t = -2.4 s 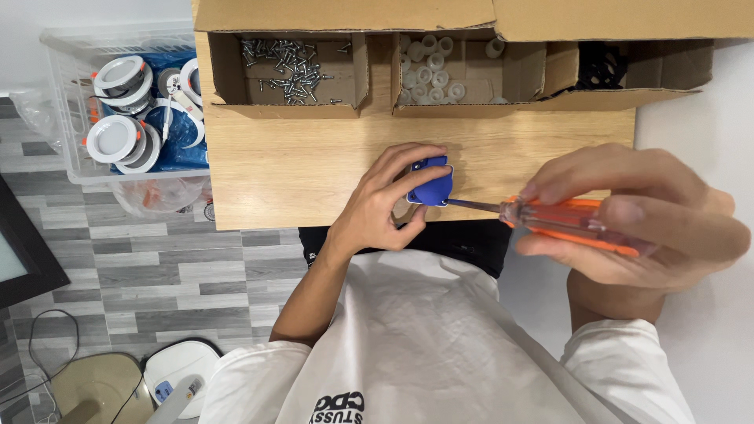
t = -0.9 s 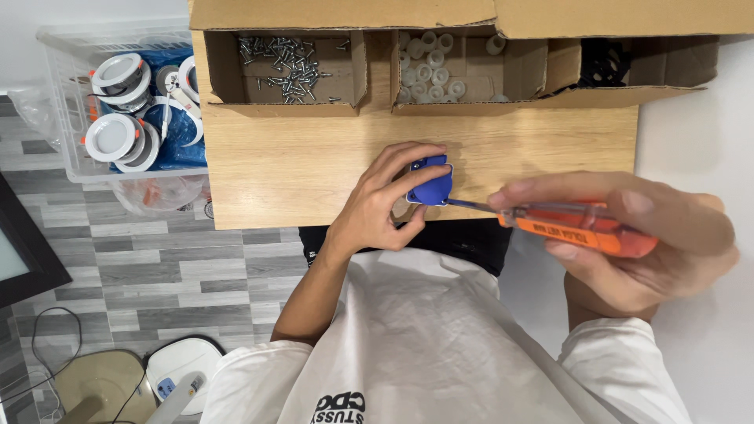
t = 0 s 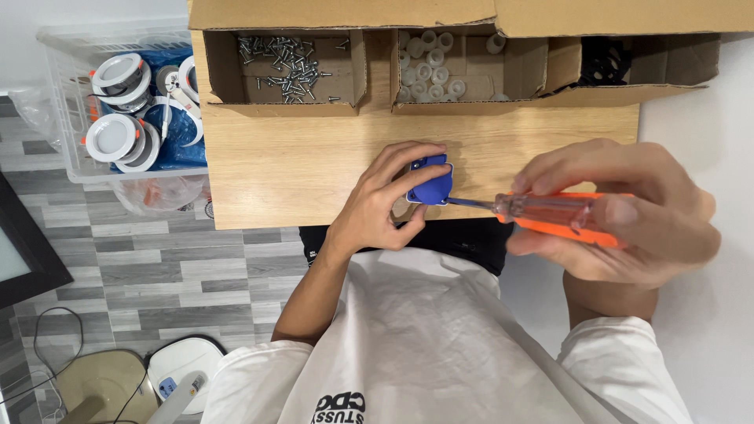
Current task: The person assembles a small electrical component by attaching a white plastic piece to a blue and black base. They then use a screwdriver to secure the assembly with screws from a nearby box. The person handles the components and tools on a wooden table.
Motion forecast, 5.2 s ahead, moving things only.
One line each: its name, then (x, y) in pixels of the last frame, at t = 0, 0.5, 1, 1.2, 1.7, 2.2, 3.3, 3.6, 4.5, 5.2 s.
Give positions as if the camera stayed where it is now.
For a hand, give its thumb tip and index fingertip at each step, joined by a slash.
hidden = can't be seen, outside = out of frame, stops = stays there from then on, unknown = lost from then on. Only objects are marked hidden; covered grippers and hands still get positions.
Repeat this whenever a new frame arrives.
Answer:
orange-handled screwdriver: (542, 213) (539, 218) (535, 222) (533, 218) (532, 220) (529, 218) (526, 225) (530, 222) (598, 219) (404, 69)
left hand: (420, 203)/(446, 169) (421, 202)/(446, 169) (421, 203)/(446, 169) (421, 201)/(445, 168) (421, 201)/(445, 168) (422, 201)/(446, 169) (422, 201)/(446, 168) (428, 205)/(445, 171) (447, 204)/(435, 166) (447, 204)/(434, 166)
right hand: (518, 240)/(587, 203) (529, 242)/(590, 217) (560, 235)/(534, 211) (537, 245)/(586, 212) (492, 248)/(569, 213) (494, 241)/(567, 213) (561, 233)/(511, 218) (498, 252)/(545, 220) (573, 226)/(582, 212) (421, 88)/(427, 64)

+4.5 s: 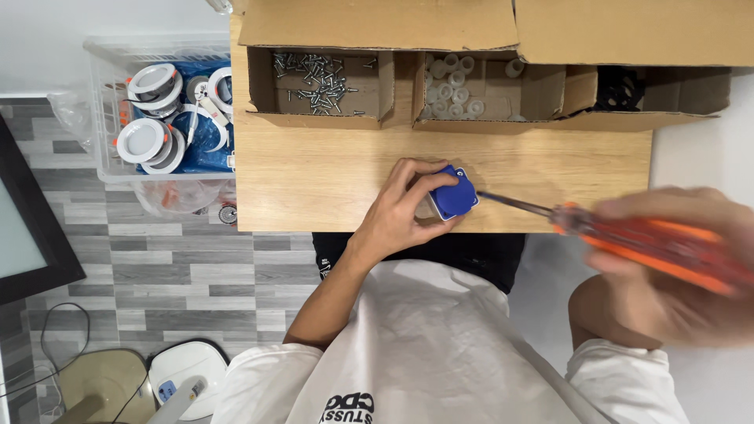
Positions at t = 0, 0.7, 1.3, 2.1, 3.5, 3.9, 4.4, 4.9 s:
orange-handled screwdriver: (613, 232) (435, 87) (426, 77) (549, 168) (534, 206) (533, 207) (553, 216) (619, 248)
small metal screw: hidden hidden hidden (391, 145) (399, 203) (402, 201) (414, 217) (467, 255)
left hand: (463, 216)/(455, 178) (464, 216)/(453, 178) (463, 215)/(455, 178) (390, 188)/(373, 162) (401, 207)/(393, 207) (404, 206)/(395, 206) (420, 223)/(414, 221) (440, 221)/(461, 201)
right hand: (588, 238)/(597, 225) (449, 104)/(457, 83) (433, 91)/(442, 58) (603, 188)/(665, 172) (593, 219)/(636, 201) (592, 220)/(636, 203) (612, 226)/(662, 207) (707, 262)/(704, 233)

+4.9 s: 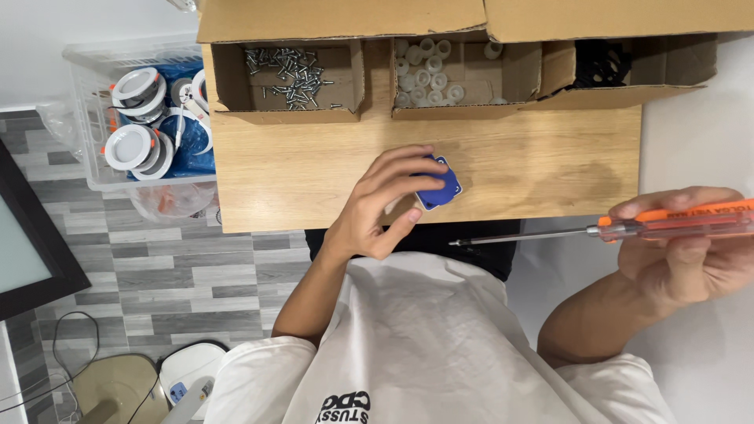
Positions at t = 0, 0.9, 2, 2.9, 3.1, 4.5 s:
blue and white electrical socket: (436, 184) (427, 200) stops
orange-handled screwdriver: (608, 228) (607, 187) (569, 197) (568, 199) (565, 206) (558, 209)
small metal screw: (455, 244) (459, 199) stops
left hand: (417, 211)/(440, 189) (450, 219)/(439, 180) (431, 220)/(440, 182) stops
right hand: (698, 238)/(695, 208) (663, 192)/(665, 152) (566, 223)/(658, 148) (547, 216)/(626, 149) (530, 231)/(626, 172) (515, 239)/(576, 182)

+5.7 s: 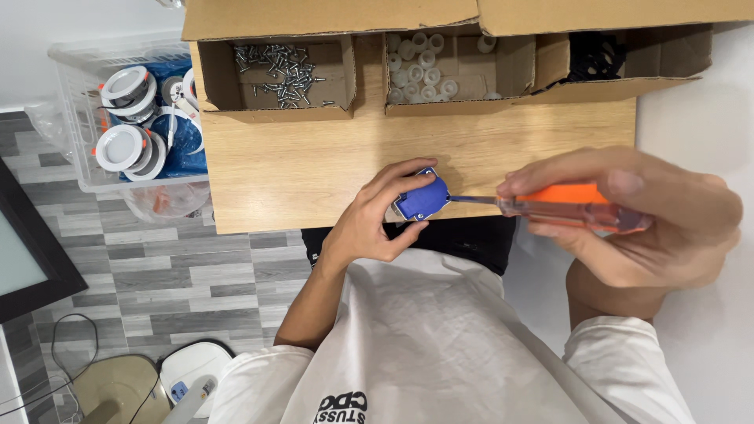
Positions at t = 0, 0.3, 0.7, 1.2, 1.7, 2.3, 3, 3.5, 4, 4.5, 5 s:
orange-handled screwdriver: (549, 206) (546, 202) (545, 206) (543, 201) (545, 196) (540, 205) (538, 204) (530, 207) (528, 209) (525, 219) (520, 214)
right hand: (544, 229)/(605, 179) (521, 234)/(605, 175) (521, 239)/(598, 182) (540, 235)/(530, 178) (546, 219)/(613, 156) (518, 233)/(576, 192) (539, 227)/(583, 179) (480, 211)/(565, 209) (509, 230)/(552, 214) (553, 238)/(556, 207) (515, 234)/(529, 199)

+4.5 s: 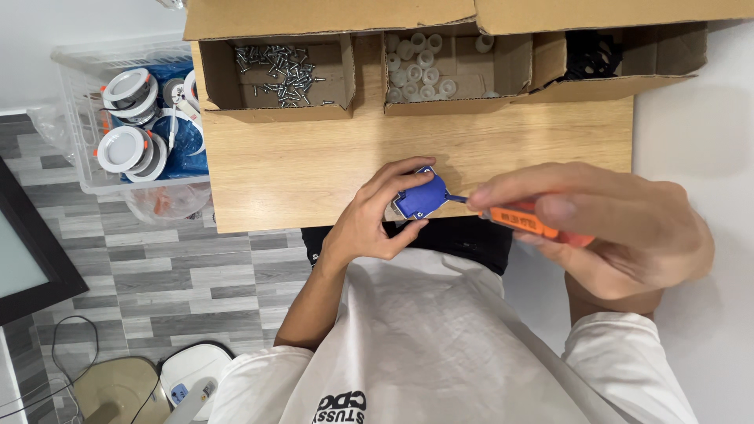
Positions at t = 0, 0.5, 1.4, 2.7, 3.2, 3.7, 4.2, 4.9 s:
blue and white electrical socket: (418, 194) (419, 196) (422, 206) (425, 208) (425, 176) (429, 176) (430, 176) (437, 179)
orange-handled screwdriver: (520, 216) (514, 210) (514, 188) (629, 181) (533, 117) (470, 143) (464, 136) (460, 134)
small metal screw: (447, 196) (448, 199) (449, 242) (448, 207) hidden hidden hidden hidden
left hand: (425, 216)/(431, 178) (426, 217)/(431, 179) (427, 227)/(432, 185) (430, 229)/(436, 194) (439, 197)/(449, 183) (438, 194)/(463, 181) (454, 189)/(441, 140) (447, 206)/(430, 160)
right hand: (547, 234)/(549, 203) (511, 231)/(523, 195) (527, 212)/(546, 175) (675, 192)/outside (583, 121)/(635, 105) (498, 155)/(519, 136) (496, 148)/(510, 136) (456, 192)/(452, 126)

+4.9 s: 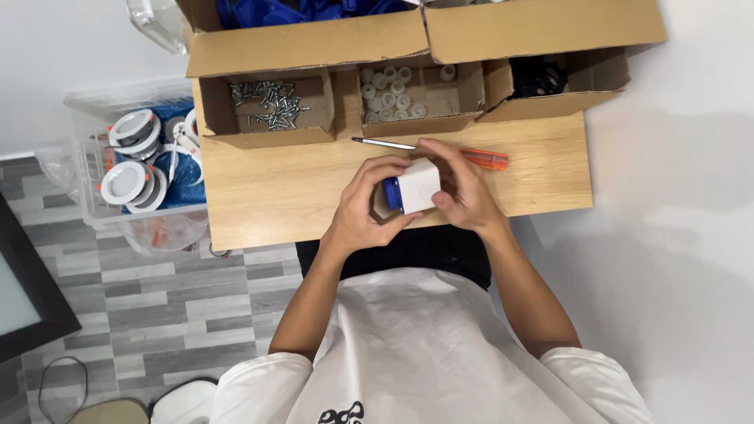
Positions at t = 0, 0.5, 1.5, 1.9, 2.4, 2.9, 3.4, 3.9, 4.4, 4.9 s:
left hand: (422, 210)/(404, 169) (414, 206)/(399, 149) (414, 201)/(400, 154) (410, 203)/(387, 144) (416, 202)/(400, 155) (415, 208)/(397, 157) (409, 205)/(389, 145) (410, 199)/(390, 148) (413, 205)/(400, 160) (410, 210)/(391, 152)
right hand: (430, 198)/(424, 142) (411, 209)/(417, 160) (412, 214)/(419, 147) (419, 209)/(428, 151) (420, 205)/(425, 153) (426, 213)/(430, 141) (420, 208)/(429, 158) (423, 204)/(433, 149) (428, 211)/(426, 146) (419, 220)/(427, 156)

